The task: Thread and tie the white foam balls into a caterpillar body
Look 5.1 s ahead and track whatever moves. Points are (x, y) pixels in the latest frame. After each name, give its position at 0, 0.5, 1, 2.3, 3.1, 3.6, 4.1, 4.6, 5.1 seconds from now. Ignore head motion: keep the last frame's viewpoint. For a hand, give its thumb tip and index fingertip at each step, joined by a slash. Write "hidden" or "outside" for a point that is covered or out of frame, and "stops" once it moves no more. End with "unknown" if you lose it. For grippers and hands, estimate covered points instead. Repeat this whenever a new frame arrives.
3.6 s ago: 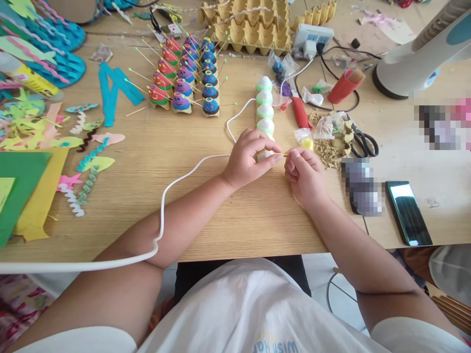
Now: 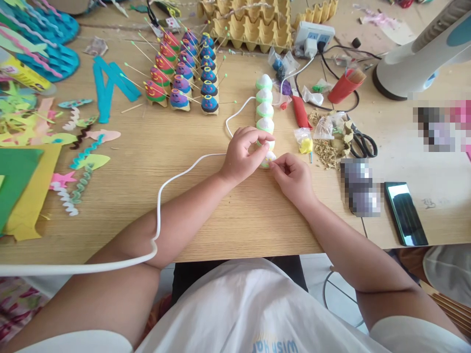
left hand: (265, 143)/(272, 140) (264, 144)/(273, 140) (263, 145)/(273, 141) (261, 139)/(269, 137) (262, 139)/(269, 137) (260, 132)/(265, 132) (252, 123)/(255, 121) (258, 115)/(257, 108) (277, 122)/(278, 117)
right hand: (268, 163)/(274, 170) (268, 164)/(274, 170) (269, 163)/(275, 167) (272, 164)/(277, 159) (269, 165)/(276, 159) (288, 151)/(299, 149) (288, 113)/(296, 112) (288, 120)/(294, 111) (310, 92)/(292, 95)

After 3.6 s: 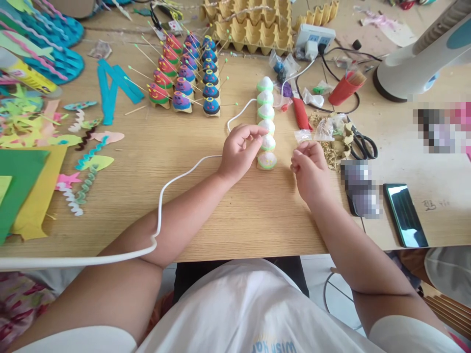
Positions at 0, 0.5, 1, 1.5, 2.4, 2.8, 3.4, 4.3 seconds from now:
thin yellow clay strip: hidden hidden hidden (277, 123) (292, 110) (284, 156) (283, 120) hidden
left hand: (261, 134)/(266, 134) (253, 125)/(257, 123) (259, 118)/(258, 111) (278, 124)/(279, 119) (267, 115)/(266, 111) (264, 114)/(263, 111) (279, 123)/(279, 116) (265, 106)/(262, 111)
right hand: (289, 153)/(300, 151) (289, 115)/(297, 115) (289, 122)/(294, 113) (310, 96)/(293, 98) (293, 112)/(290, 112) (285, 157)/(284, 154) (281, 118)/(285, 123) (333, 84)/(317, 109)

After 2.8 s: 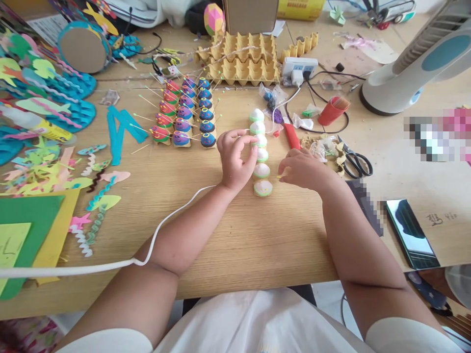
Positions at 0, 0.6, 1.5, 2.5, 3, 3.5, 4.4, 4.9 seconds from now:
thin yellow clay strip: (279, 177) (273, 151) hidden hidden (266, 145) (267, 145) (267, 149) (268, 150)
left hand: (255, 145)/(254, 141) (269, 154)/(269, 146) (254, 140)/(253, 142) (255, 140)/(254, 142) (262, 145)/(260, 145) (263, 147)/(265, 143) (259, 145)/(257, 137) (267, 151)/(264, 149)
right hand: (280, 178)/(279, 176) (271, 150)/(275, 153) (315, 116)/(304, 135) (306, 123)/(302, 132) (265, 141)/(267, 148) (265, 141)/(270, 150) (267, 148)/(265, 149) (269, 149)/(265, 152)

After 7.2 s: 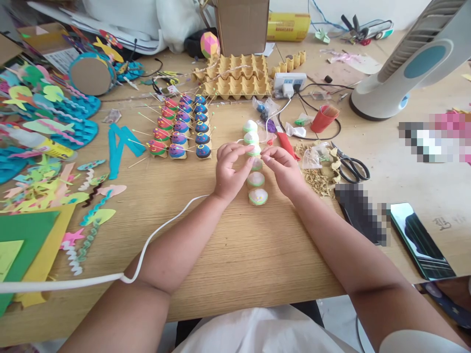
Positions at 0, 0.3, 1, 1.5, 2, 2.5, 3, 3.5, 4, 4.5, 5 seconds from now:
left hand: (254, 157)/(255, 148) (251, 154)/(251, 150) (248, 153)/(250, 152) (248, 154)/(251, 154) (252, 155)/(255, 156) (262, 161)/(261, 158) (264, 162)/(263, 159) (262, 161)/(260, 157) (261, 161)/(261, 157) (260, 159)/(259, 159) (260, 160)/(258, 161)

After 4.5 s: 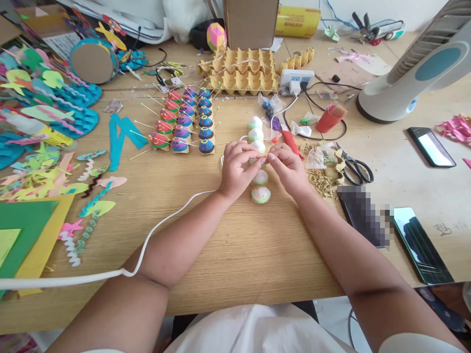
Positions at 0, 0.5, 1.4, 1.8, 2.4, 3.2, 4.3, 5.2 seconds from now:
right hand: (267, 154)/(264, 164) (266, 155)/(265, 164) (269, 154)/(265, 164) (267, 154)/(267, 162) (270, 153)/(268, 163) (269, 152)/(268, 160) (268, 154)/(265, 162) (269, 151)/(272, 158)

